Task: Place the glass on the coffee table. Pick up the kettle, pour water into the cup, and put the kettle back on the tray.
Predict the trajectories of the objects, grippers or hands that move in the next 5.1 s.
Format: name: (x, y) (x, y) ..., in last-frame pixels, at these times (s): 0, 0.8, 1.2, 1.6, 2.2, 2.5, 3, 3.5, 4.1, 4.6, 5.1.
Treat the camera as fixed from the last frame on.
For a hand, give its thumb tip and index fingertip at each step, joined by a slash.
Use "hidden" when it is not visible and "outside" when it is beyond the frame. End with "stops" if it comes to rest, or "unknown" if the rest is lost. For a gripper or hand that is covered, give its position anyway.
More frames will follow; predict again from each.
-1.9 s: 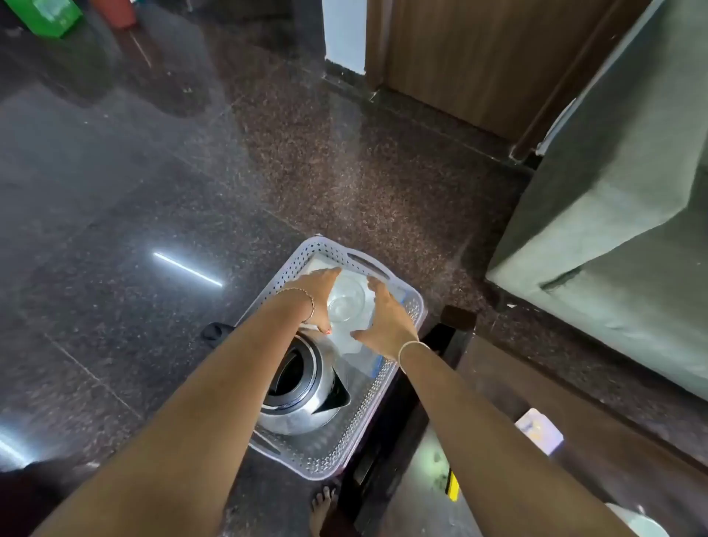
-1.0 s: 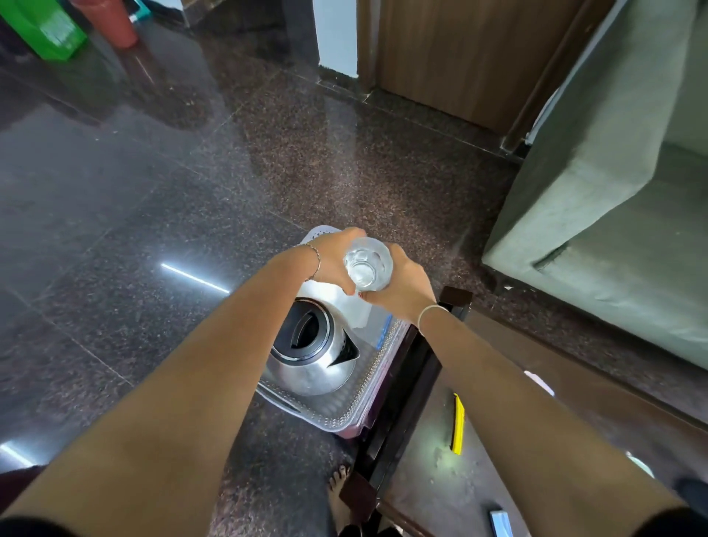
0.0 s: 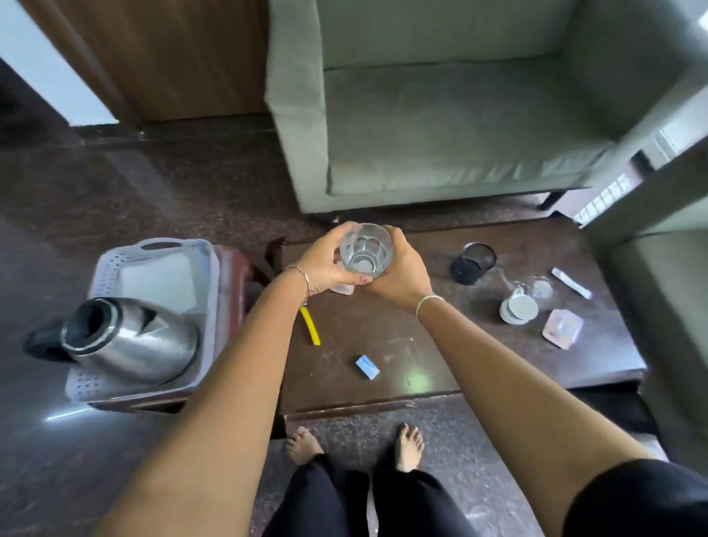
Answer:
clear drinking glass: (366, 250) (477, 313) (465, 317) stops
steel electric kettle: (127, 339) (127, 339) (127, 339) (127, 339) (127, 339) (127, 339) (127, 339) (120, 340) (128, 339) (152, 334) (182, 323)
left hand: (369, 283)/(363, 235) (486, 338)/(476, 296) (469, 338)/(466, 302) (463, 334)/(457, 296) (410, 310)/(407, 288) (291, 326)/(298, 313) (42, 374)/(55, 360) (36, 332)/(45, 317) (71, 304)/(64, 341) (83, 299)/(62, 338) (93, 285)/(100, 322)
right hand: (350, 275)/(372, 235) (477, 332)/(494, 297) (466, 330)/(479, 306) (463, 333)/(478, 307) (422, 317)/(445, 275) (327, 340)/(336, 299) (92, 392)/(105, 333) (54, 361)/(65, 303) (66, 348)/(76, 296) (88, 345)/(108, 290) (103, 348)/(132, 282)

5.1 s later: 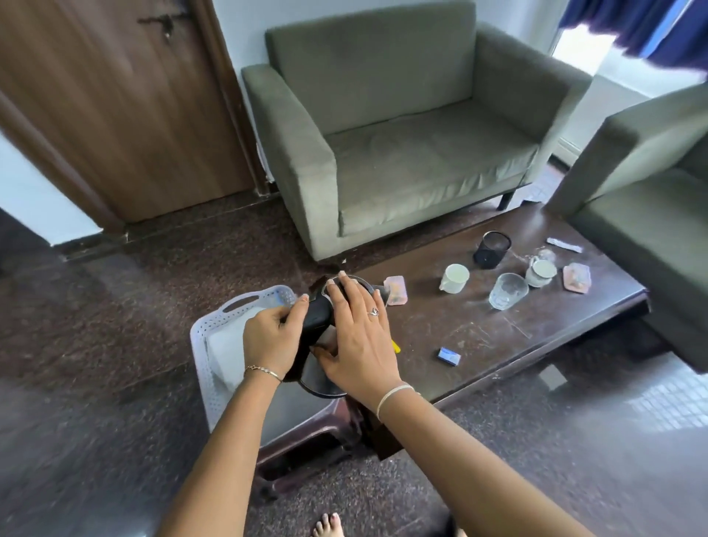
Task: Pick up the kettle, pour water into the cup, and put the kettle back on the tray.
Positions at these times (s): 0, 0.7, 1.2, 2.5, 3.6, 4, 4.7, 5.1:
steel electric kettle: (326, 338) (493, 302) (486, 288) (474, 294) (471, 296) stops
left hand: (302, 296)/(300, 332) (499, 254)/(487, 286) (499, 240)/(490, 267) (497, 245)/(487, 264) (498, 247)/(487, 265) (499, 248)/(489, 266) (498, 252)/(490, 267) (495, 252)/(486, 268)
right hand: (318, 346)/(333, 284) (520, 304)/(533, 241) (510, 277)/(523, 232) (500, 271)/(513, 246) (500, 274)/(513, 249) (501, 275)/(514, 251) (496, 279)/(510, 255) (495, 279)/(507, 255)

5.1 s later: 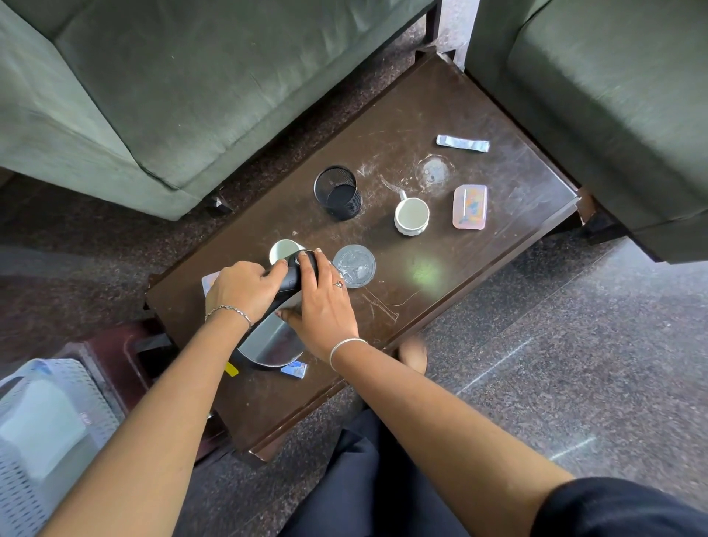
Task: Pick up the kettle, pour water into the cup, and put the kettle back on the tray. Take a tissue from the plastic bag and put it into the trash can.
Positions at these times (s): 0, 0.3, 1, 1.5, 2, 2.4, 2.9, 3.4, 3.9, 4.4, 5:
steel electric kettle: (277, 319) (278, 319) (266, 336) (182, 396) outside outside outside outside (2, 536) outside outside
left hand: (279, 257)/(264, 296) (273, 259)/(260, 297) (220, 299)/(228, 335) (90, 381)/(137, 408) outside outside outside outside outside outside outside
right hand: (282, 308)/(306, 253) (284, 310)/(303, 253) (262, 336)/(261, 273) (181, 409)/(146, 349) outside/(33, 436) outside outside (16, 467)/(12, 481) (25, 480)/(21, 480) (21, 485)/(22, 476) (41, 415)/(26, 414)

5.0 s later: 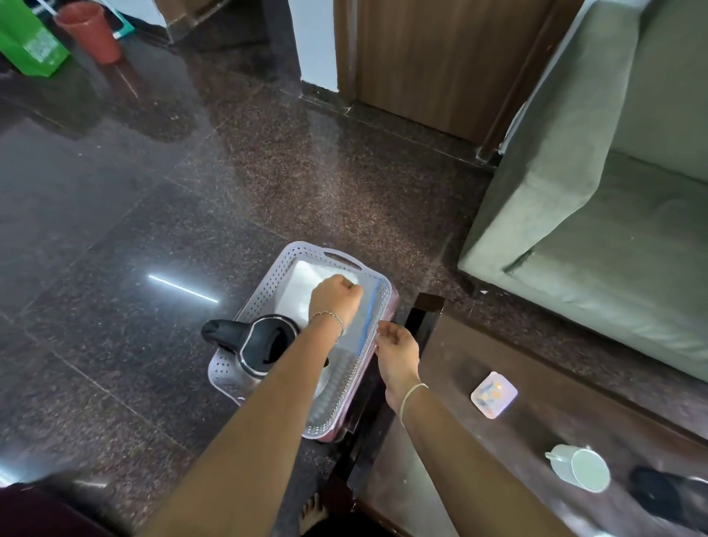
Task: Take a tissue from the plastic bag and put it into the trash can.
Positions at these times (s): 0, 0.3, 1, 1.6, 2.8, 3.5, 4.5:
clear zip bag with blue seal: (315, 293) (315, 293) (315, 293) (314, 293) (364, 296) outside (485, 438)
stack of white tissues: (304, 290) (304, 290) (304, 290) (306, 294) (356, 324) outside (444, 435)
left hand: (352, 288)/(353, 297) (364, 316)/(378, 305) (378, 301)/(359, 297) (340, 282)/(339, 286) (355, 237)/(353, 244) (288, 490)/(318, 460) (291, 291)/(329, 282)
right hand: (383, 339)/(378, 326) (380, 332)/(384, 316) (370, 330)/(383, 311) (375, 331)/(382, 313) (378, 306)/(378, 273) (375, 468)/(510, 384) (587, 421)/(554, 440)

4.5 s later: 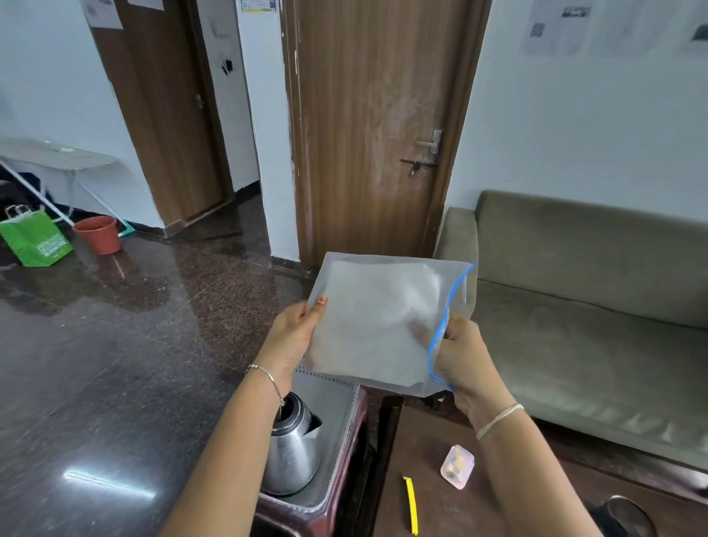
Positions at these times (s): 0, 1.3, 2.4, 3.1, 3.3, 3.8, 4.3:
clear zip bag with blue seal: (385, 322) (336, 343) (314, 391) (313, 391) (313, 390) (321, 395) (321, 395)
stack of white tissues: (374, 321) (460, 315) (364, 334) (358, 334) (361, 337) (371, 347) (383, 338)
left hand: (327, 299)/(334, 307) (294, 331)/(300, 329) (281, 381)/(278, 384) (294, 379)/(302, 373) (295, 382)/(324, 383) (295, 393)/(315, 402) (358, 322)/(362, 328)
right hand: (412, 319)/(405, 325) (468, 324)/(469, 317) (357, 348)/(350, 342) (352, 349)/(346, 342) (355, 352)/(349, 345) (362, 356)/(364, 357) (377, 346)/(382, 344)

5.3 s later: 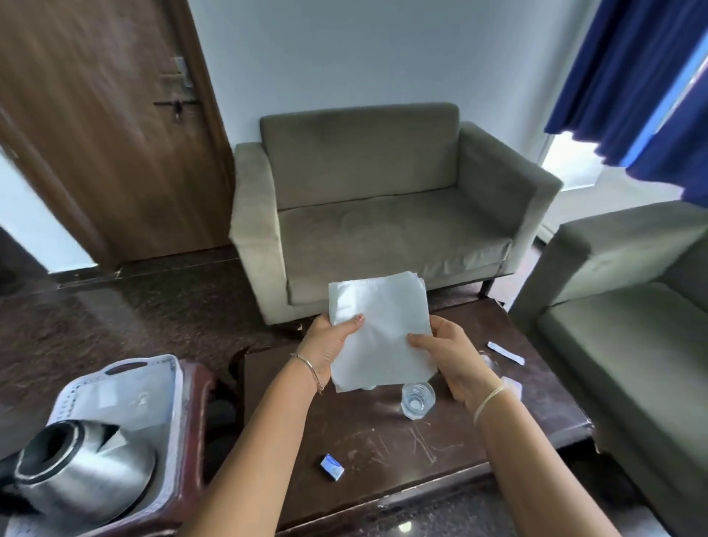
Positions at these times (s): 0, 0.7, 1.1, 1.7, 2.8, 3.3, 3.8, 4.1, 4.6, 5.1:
stack of white tissues: (379, 330) (424, 282) (423, 282) (420, 317) (417, 332) (415, 337) (439, 311) (473, 296) (495, 295) (494, 300)
small black mesh bin: (415, 353) (415, 353) (415, 353) (415, 353) (415, 353) (417, 359) (437, 335) (471, 320) (493, 316) (492, 320)
left hand: (365, 321)/(366, 322) (401, 283)/(399, 288) (414, 291)/(409, 286) (408, 324)/(408, 319) (411, 334)/(403, 332) (406, 340)/(405, 341) (427, 316)/(428, 312) (466, 306)/(462, 298) (491, 311)/(489, 303) (492, 313)/(489, 308)
right hand: (406, 338)/(402, 329) (449, 290)/(450, 293) (439, 290)/(445, 290) (432, 326)/(433, 323) (427, 337)/(433, 334) (431, 337)/(426, 328) (449, 321)/(449, 318) (483, 305)/(484, 304) (507, 306)/(506, 303) (504, 310)/(502, 309)

